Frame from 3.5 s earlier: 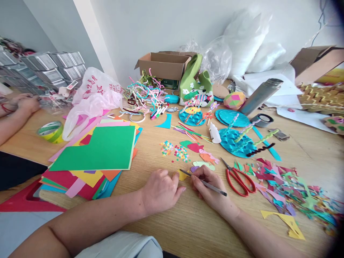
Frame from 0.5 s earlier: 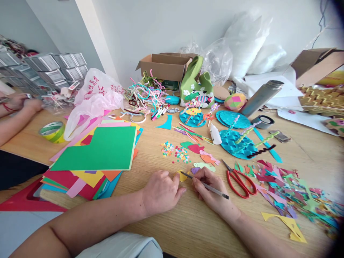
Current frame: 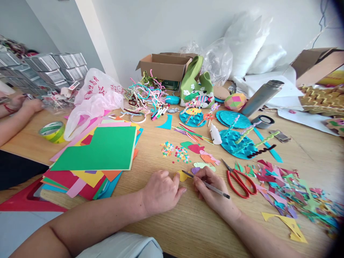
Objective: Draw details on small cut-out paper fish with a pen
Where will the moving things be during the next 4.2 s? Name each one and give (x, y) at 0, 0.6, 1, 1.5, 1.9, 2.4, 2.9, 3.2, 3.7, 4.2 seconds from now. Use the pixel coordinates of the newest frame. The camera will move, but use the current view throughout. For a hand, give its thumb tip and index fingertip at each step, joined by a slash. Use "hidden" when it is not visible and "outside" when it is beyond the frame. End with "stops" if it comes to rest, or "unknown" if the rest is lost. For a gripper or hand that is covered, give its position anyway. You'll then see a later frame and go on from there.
gray pen with black ends: (206, 184) (206, 184) (207, 184) (207, 185) (207, 185) (208, 185) (208, 185) (209, 185) (215, 187) (216, 177)
left hand: (184, 190)/(177, 178) (184, 190)/(177, 178) (184, 190)/(177, 178) (184, 190)/(177, 178) (184, 190)/(177, 178) (184, 190)/(177, 178) (184, 190)/(177, 179) (184, 190)/(177, 179) (184, 190)/(177, 178) (181, 182)/(176, 173)
right hand: (192, 176)/(198, 182) (193, 177)/(198, 184) (194, 177)/(198, 183) (194, 176)/(198, 183) (194, 177)/(198, 184) (194, 176)/(199, 183) (194, 177)/(199, 184) (194, 177)/(200, 184) (200, 176)/(203, 182) (200, 171)/(204, 174)

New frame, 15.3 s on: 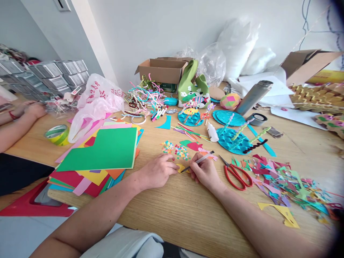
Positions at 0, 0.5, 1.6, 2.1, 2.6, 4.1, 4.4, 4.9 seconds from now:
gray pen with black ends: (198, 161) (199, 161) (199, 162) (199, 161) (199, 161) (199, 161) (198, 162) (208, 161)
right hand: (187, 163)/(192, 166) (188, 163)/(193, 167) (188, 163)/(193, 166) (188, 163)/(193, 166) (189, 163)/(193, 166) (188, 163)/(194, 166) (187, 163)/(193, 167) (199, 155)/(203, 162)

